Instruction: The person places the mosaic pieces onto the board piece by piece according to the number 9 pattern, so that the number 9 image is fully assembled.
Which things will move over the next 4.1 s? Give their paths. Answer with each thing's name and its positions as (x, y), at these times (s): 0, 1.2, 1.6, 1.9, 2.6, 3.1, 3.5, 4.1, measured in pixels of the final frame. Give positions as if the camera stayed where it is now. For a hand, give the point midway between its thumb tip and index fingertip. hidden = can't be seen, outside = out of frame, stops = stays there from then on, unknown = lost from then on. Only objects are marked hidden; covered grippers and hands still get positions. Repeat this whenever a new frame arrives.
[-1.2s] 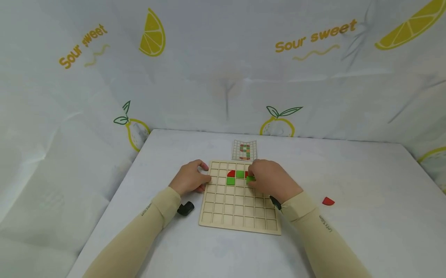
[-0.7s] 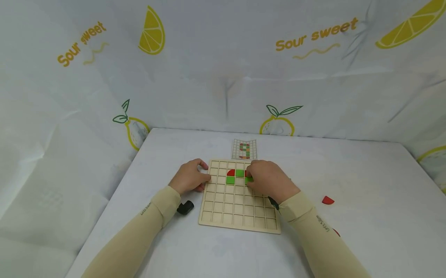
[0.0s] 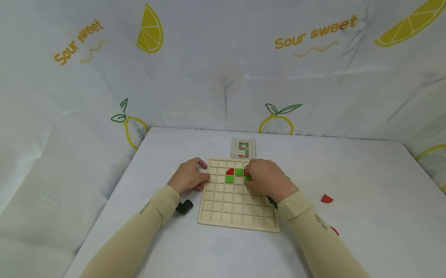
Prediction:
red quarter-circle tile: (326, 199) hidden hidden (329, 200) (336, 203) (320, 194) (290, 184) (259, 181)
right hand: (254, 182) (283, 186) (314, 196) (329, 206) (346, 210) (329, 202) (297, 192) (266, 186)

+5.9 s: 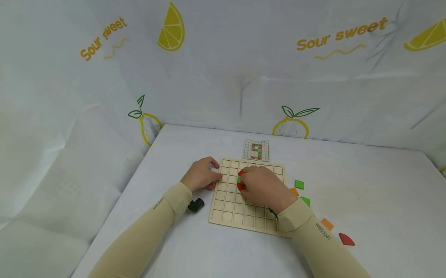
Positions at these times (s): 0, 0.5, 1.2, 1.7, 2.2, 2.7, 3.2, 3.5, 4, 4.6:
right hand: (252, 192) (251, 192) (253, 192) (283, 185) (309, 186) (307, 187) (308, 188) (310, 187) stops

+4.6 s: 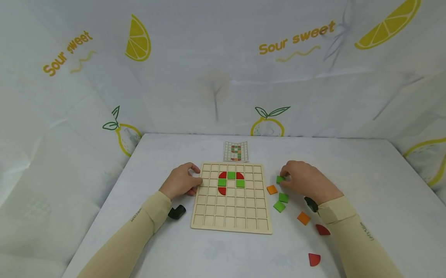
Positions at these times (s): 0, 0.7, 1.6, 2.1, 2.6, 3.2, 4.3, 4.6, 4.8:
green square tile: (280, 179) (280, 180) (249, 182) (233, 188) (231, 190) stops
right hand: (288, 182) (286, 182) (255, 184) (240, 192) (241, 193) (241, 193) (239, 194) (241, 194) (243, 192)

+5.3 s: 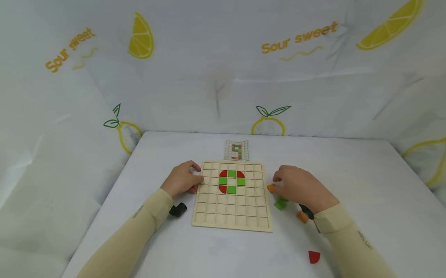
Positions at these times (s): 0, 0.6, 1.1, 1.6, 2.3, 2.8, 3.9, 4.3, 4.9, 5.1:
orange square tile: (271, 188) (272, 189) (271, 188) (273, 188) (265, 184) (247, 186) (240, 190) stops
right hand: (279, 189) (281, 191) (279, 191) (281, 191) (272, 188) (254, 190) (251, 194) stops

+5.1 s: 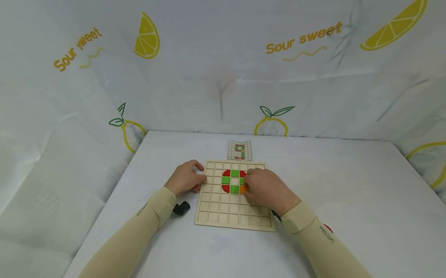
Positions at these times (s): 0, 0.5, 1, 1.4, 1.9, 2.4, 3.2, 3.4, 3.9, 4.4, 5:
green square tile: (287, 198) (287, 198) (287, 198) (287, 195) (286, 194) (280, 188) (257, 192) (251, 194) (247, 196) stops
right hand: (254, 193) (265, 187) (295, 196) (294, 198) (294, 197) (287, 193) (264, 196) (259, 197) (255, 199) stops

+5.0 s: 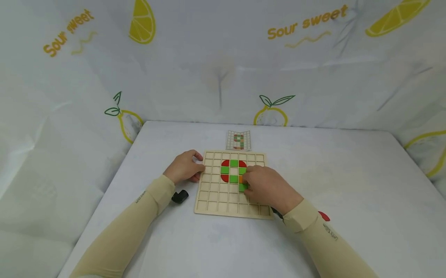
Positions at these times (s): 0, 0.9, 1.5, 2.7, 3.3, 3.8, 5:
green square tile: hidden hidden (282, 193) (255, 189) (245, 195) (243, 196) (243, 198)
right hand: (253, 191) (281, 191) (289, 198) (263, 191) (254, 200) (253, 200) (252, 193)

